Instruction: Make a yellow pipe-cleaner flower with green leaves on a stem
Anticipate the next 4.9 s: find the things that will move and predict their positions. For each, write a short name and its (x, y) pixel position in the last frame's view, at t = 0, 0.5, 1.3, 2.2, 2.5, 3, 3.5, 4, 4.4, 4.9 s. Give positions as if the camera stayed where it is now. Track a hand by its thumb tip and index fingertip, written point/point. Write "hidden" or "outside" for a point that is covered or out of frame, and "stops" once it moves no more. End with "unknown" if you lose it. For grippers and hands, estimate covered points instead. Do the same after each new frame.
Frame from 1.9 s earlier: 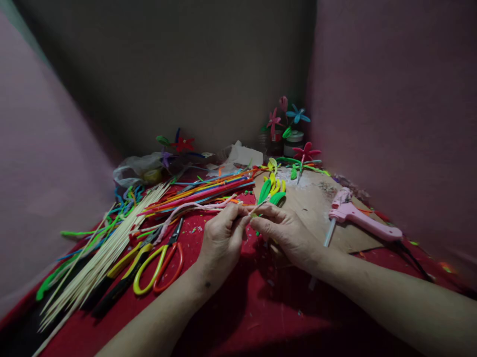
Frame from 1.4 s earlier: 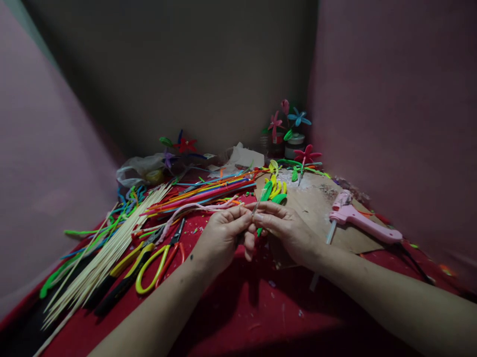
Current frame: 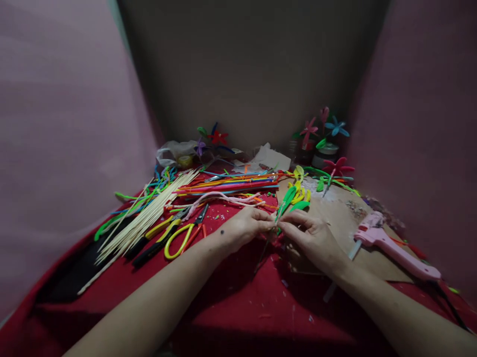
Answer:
scissors with yellow and orange handles: (187, 234) (186, 237) (183, 245) (258, 292) (253, 292) (258, 293) (258, 287) (263, 278) (264, 278) (266, 273)
thin wire with green fuzz: (266, 248) (245, 241) stops
thin wire with pink fuzzy end: (275, 225) (265, 252) (269, 249) (274, 239) hidden hidden hidden hidden hidden hidden
left hand: (280, 227)/(279, 234) (212, 222)/(209, 222) (200, 251)/(196, 242) (274, 298)/(273, 300) (270, 296)/(271, 302) (266, 299)/(267, 300) (262, 290)/(261, 292) (271, 277)/(267, 280) (271, 279)/(265, 277) (273, 276)/(267, 270)
right hand: (280, 223)/(277, 229) (279, 223)/(280, 231) (285, 213)/(284, 228) (285, 212)/(282, 224) (284, 216)/(280, 224) (284, 216)/(280, 227) (286, 213)/(276, 221) (287, 211)/(275, 217) (288, 213)/(279, 217) (289, 212)/(281, 217)

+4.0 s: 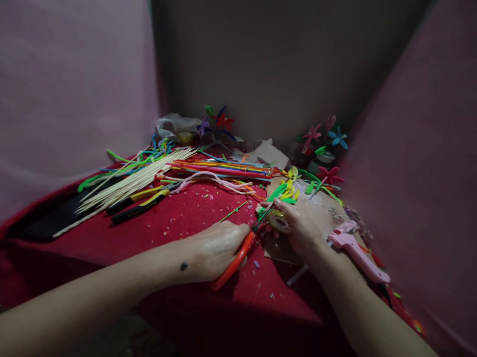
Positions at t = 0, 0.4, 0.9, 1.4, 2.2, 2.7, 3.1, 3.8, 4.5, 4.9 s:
scissors with yellow and orange handles: (238, 252) (239, 252) (242, 251) (207, 211) (178, 210) stops
thin wire with pink fuzzy end: hidden hidden hidden (240, 229) (264, 201) (256, 201) (251, 200) (243, 225) hidden hidden
left hand: (245, 254)/(241, 256) (245, 257)/(240, 254) (248, 256)/(243, 250) (218, 214)/(205, 215) (261, 206)/(261, 210) (257, 205)/(252, 209) (238, 209)/(237, 212) (238, 204)/(240, 205) (267, 210)/(267, 221) (270, 216)/(272, 226)
right hand: (274, 201)/(262, 206) (275, 203)/(265, 206) (276, 203)/(267, 206) (276, 202)/(265, 204) (273, 202)/(262, 204) (272, 203)/(261, 203) (278, 203)/(262, 199) (275, 204)/(264, 198) (271, 208)/(267, 195) (275, 209)/(271, 190)

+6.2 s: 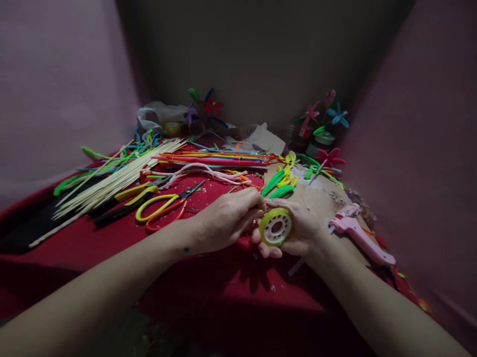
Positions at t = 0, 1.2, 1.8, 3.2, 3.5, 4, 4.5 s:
roll of yellowish clear tape: (276, 226) (276, 233) (271, 232) (270, 230) (271, 230) (268, 231) (266, 224)
left hand: (259, 212)/(263, 217) (270, 228)/(272, 228) (267, 230)/(262, 232) (254, 201)/(251, 212) (263, 220)/(261, 223) (257, 204)/(251, 211) (251, 200)/(248, 207)
right hand: (263, 205)/(255, 222) (257, 209)/(250, 229) (257, 209)/(253, 229) (258, 204)/(242, 220) (258, 206)/(251, 222) (260, 194)/(246, 217) (264, 208)/(252, 212)

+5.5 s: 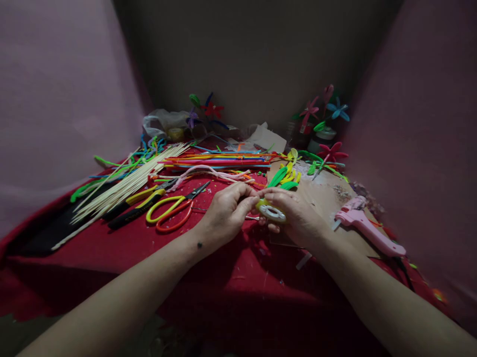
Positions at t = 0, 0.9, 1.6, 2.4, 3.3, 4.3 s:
roll of yellowish clear tape: (271, 212) (287, 200) (294, 224) stops
thin wire with orange fuzzy end: hidden (242, 184) (256, 187) (266, 169) (267, 177) (275, 180)
left hand: (259, 198)/(256, 208) (245, 200)/(244, 200) (252, 192)/(248, 200) (268, 176)/(261, 183) (268, 182)/(261, 190) (272, 187)/(264, 194)
right hand: (264, 197)/(257, 199) (286, 200)/(278, 194) (275, 206)/(270, 201) (270, 167)/(266, 173) (273, 168)/(271, 177) (283, 163)/(281, 169)

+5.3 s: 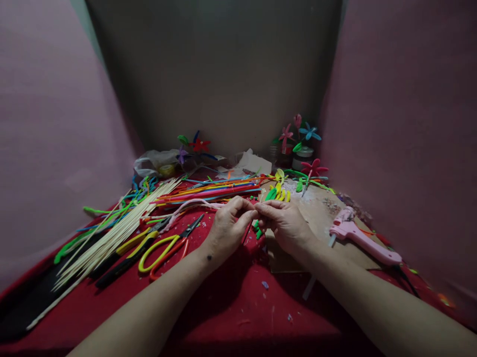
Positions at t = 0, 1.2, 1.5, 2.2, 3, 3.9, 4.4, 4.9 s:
thin wire with orange fuzzy end: (251, 220) (255, 215) (264, 215) (259, 215) hidden (241, 222) stops
left hand: (257, 211)/(257, 217) (263, 220)/(256, 228) (265, 220)/(257, 230) (266, 226)/(256, 231) (223, 351)/(234, 351) (116, 340)/outside (158, 297)/(166, 293) (158, 286)/(166, 273)
right hand: (257, 206)/(257, 211) (257, 205)/(259, 213) (262, 200)/(265, 206) (261, 202)/(264, 209) (240, 239)/(243, 230) (241, 225)/(249, 237) (243, 225)/(248, 239) (244, 225)/(250, 241)

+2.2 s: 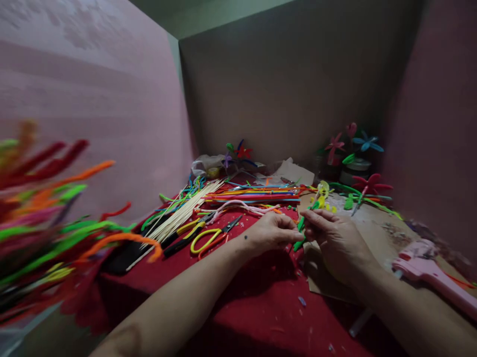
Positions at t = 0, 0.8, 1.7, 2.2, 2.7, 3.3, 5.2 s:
thin wire with orange fuzzy end: (300, 223) hidden (282, 227) (283, 226) (284, 226) hidden hidden
bundle of multicolored pipe cleaners: (48, 223) (48, 223) (48, 223) (48, 223) (48, 223) (206, 215) hidden
left hand: (308, 236)/(296, 239) (267, 336)/(276, 343) (184, 294)/(187, 315) (210, 273)/(214, 272) (209, 265)/(215, 256) (207, 223)/(217, 215) unknown
right hand: (305, 210)/(307, 219) (279, 244)/(280, 236) (283, 229)/(288, 243) (285, 230)/(287, 245) (285, 230)/(289, 248) (243, 249)/(231, 245) (268, 230)/(246, 228)

